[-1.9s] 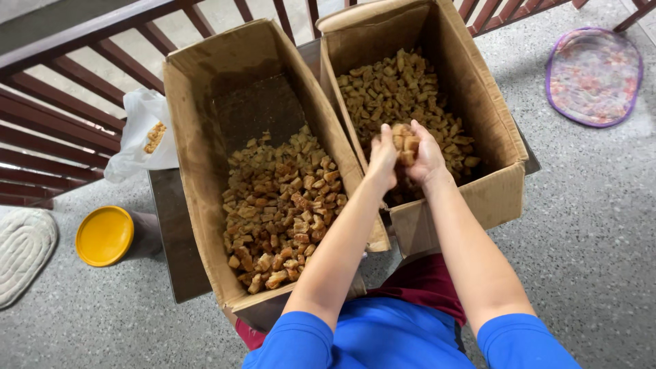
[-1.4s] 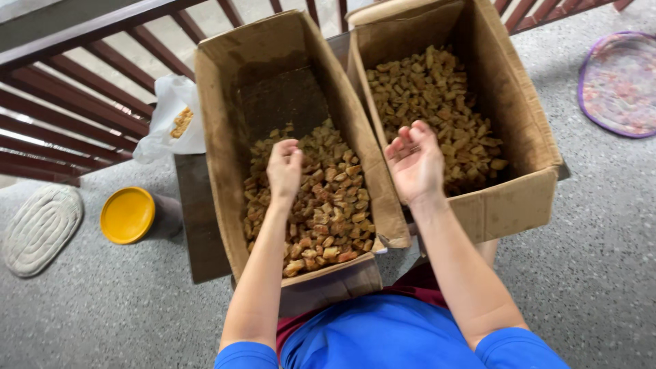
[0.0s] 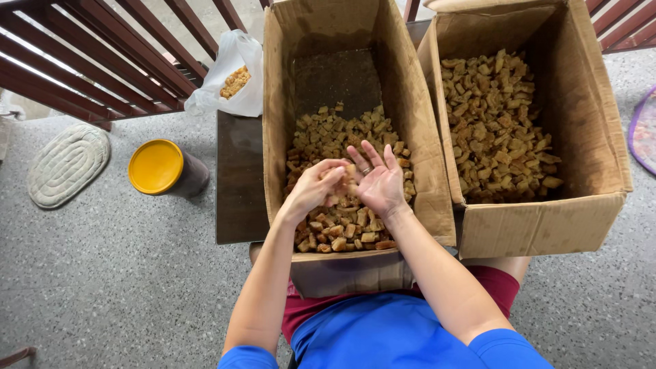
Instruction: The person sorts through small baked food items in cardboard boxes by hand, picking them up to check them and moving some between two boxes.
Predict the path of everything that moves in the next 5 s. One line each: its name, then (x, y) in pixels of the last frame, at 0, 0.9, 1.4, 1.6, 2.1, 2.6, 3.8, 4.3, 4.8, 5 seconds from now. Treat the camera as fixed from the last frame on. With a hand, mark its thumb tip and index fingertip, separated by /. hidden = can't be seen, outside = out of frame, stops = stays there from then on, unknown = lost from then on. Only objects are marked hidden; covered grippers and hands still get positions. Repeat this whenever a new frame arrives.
handful of golden baked pieces: (343, 179) (360, 176) (361, 176) (360, 178) (359, 183) (360, 184) (362, 178) (365, 183) stops
left hand: (341, 168)/(348, 166) (327, 179)/(307, 154) (329, 199)/(330, 175) (329, 194)/(334, 162) (343, 167)/(354, 137) (356, 178)/(359, 165) (321, 189)/(320, 180) (378, 168)/(381, 154) (369, 151)/(361, 141) (358, 145)/(362, 137)
right hand: (390, 146)/(364, 145) (381, 150)/(361, 145) (376, 158)/(366, 146) (375, 157)/(363, 148) (379, 154)/(348, 149) (372, 159)/(348, 155) (389, 153)/(365, 146) (381, 153)/(355, 148) stops

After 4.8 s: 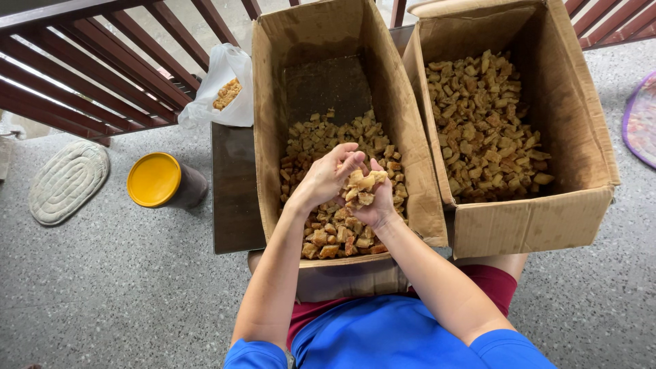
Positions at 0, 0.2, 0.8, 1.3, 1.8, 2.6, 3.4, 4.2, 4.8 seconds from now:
handful of golden baked pieces: (362, 187) (364, 186) (371, 176) (365, 180) (361, 182) (416, 151) hidden hidden hidden
left hand: (362, 155)/(355, 146) (351, 150)/(356, 142) (313, 167)/(310, 160) (314, 206)/(312, 192) (337, 151)/(343, 148) (414, 137)/(418, 136) (375, 87)/(369, 88) (349, 240)/(344, 209) (341, 209)/(330, 187)
right hand: (374, 159)/(350, 156) (377, 158)/(350, 155) (395, 156)/(374, 148) (386, 155)/(365, 149) (376, 161)/(358, 153) (426, 139)/(419, 125) (507, 84)/(510, 83) (383, 158)/(384, 152) (419, 135)/(405, 124)

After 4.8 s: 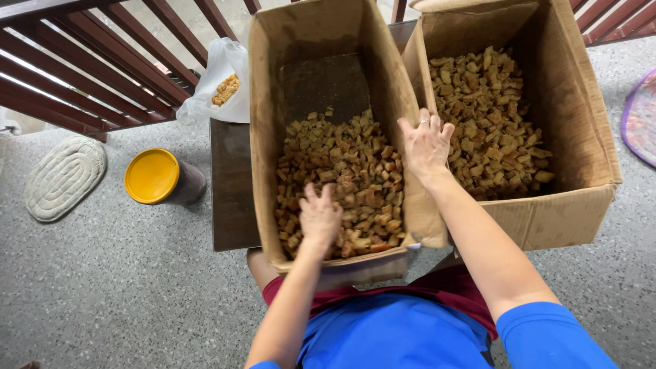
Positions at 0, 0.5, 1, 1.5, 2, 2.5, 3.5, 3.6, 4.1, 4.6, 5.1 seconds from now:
handful of golden baked pieces: hidden (330, 184) (367, 184) (371, 173) (374, 171) (367, 175) (370, 178) (370, 179) (368, 178) (375, 168) (371, 172)
left hand: (338, 208)/(327, 186) (327, 165)/(336, 164) (367, 163)/(376, 160) (368, 215)/(350, 178) (318, 197)/(322, 183) (351, 167)/(364, 140) (364, 160)/(373, 153) (365, 161)/(373, 152) (361, 158)/(366, 131) (352, 200)/(337, 173) (322, 196)/(327, 182)
right hand: (417, 134)/(403, 123) (371, 142)/(366, 141) (379, 153)/(351, 150) (388, 153)/(369, 138) (393, 152)/(375, 142) (385, 153)/(361, 142) (379, 158)/(357, 157) (380, 156)/(357, 155) (379, 155)/(354, 147) (396, 147)/(383, 140) (391, 153)/(374, 143)

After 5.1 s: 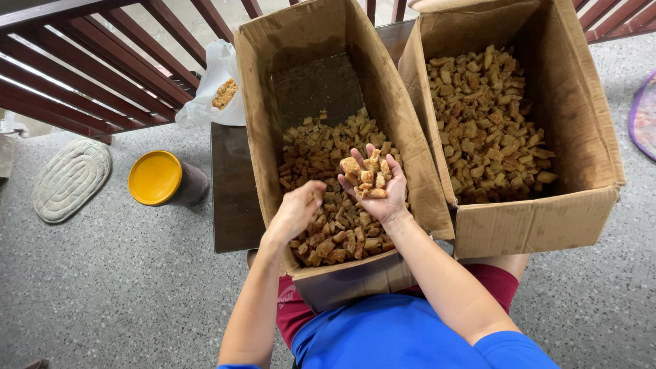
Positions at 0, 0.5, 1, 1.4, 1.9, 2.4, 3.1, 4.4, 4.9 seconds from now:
handful of golden baked pieces: (368, 174) (367, 180) (361, 181) (366, 182) (364, 178) (383, 154) (518, 126) hidden hidden
left hand: (320, 199)/(324, 185) (369, 163)/(376, 146) (353, 155)/(362, 136) (367, 179)/(375, 156) (349, 147)/(357, 137) (403, 162)/(390, 143) (484, 86)/(483, 89) (349, 227)/(345, 209) (355, 185)/(355, 159)
right hand: (387, 155)/(371, 145) (381, 157)/(358, 158) (377, 156)/(355, 153) (378, 160)/(358, 152) (379, 157)/(359, 152) (406, 147)/(384, 138) (571, 118)/(548, 119) (381, 171)/(388, 165) (378, 150)/(350, 150)

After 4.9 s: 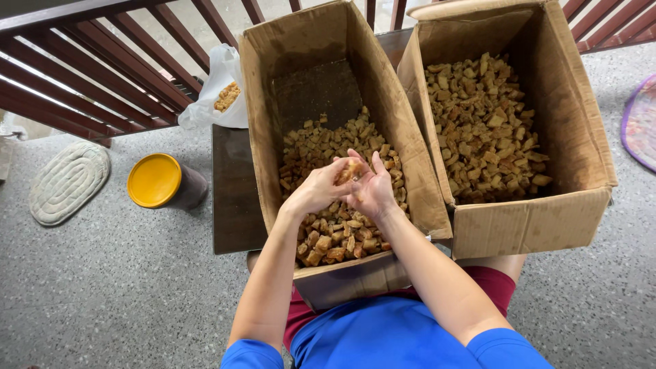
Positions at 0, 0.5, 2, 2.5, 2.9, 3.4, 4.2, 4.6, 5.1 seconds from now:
handful of golden baked pieces: (350, 172) (357, 179) (364, 179) (361, 184) (354, 178) (350, 179) (359, 181) (362, 180) (358, 175)
left hand: (355, 185)/(356, 161) (332, 176)/(340, 137) (333, 191)/(325, 178) (357, 167)/(360, 159) (323, 143)/(338, 142) (325, 156)/(336, 152) (336, 148)/(335, 137) (360, 167)/(356, 146) (349, 183)/(338, 145)
right hand: (378, 152)/(351, 151) (380, 152)/(348, 150) (388, 160)/(367, 155) (386, 153)/(353, 155) (383, 155)/(351, 150) (382, 155)/(353, 152) (381, 153)/(347, 153) (379, 154)/(347, 156) (376, 158)/(350, 150)

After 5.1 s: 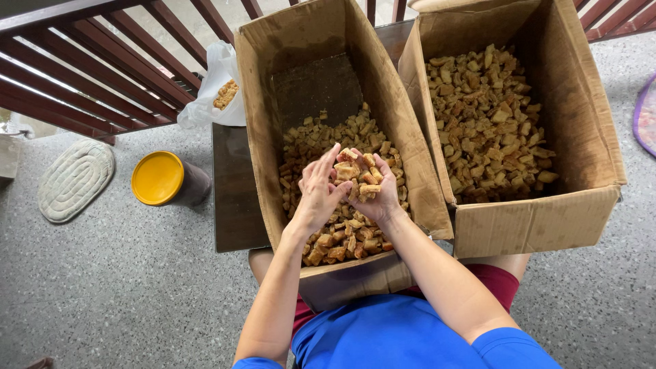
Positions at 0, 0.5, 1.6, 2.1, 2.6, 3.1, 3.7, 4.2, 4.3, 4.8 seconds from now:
handful of golden baked pieces: (358, 174) (359, 169) (362, 174) (365, 174) (411, 144) (522, 163) hidden hidden hidden hidden
left hand: (348, 183)/(337, 145) (366, 189)/(364, 184) (355, 157)/(345, 140) (340, 164)/(333, 146) (414, 137)/(407, 126) (516, 112)/(512, 123) (334, 164)/(315, 150) (366, 231)/(346, 202) (369, 244)/(349, 210) (349, 220)/(340, 191)
right hand: (376, 157)/(350, 149) (380, 158)/(357, 152) (380, 159)/(354, 153) (382, 158)/(359, 152) (429, 136)/(408, 132) (548, 130)/(539, 129) (402, 148)/(407, 139) (376, 164)/(379, 159) (378, 165)/(380, 161) (377, 160)/(377, 156)

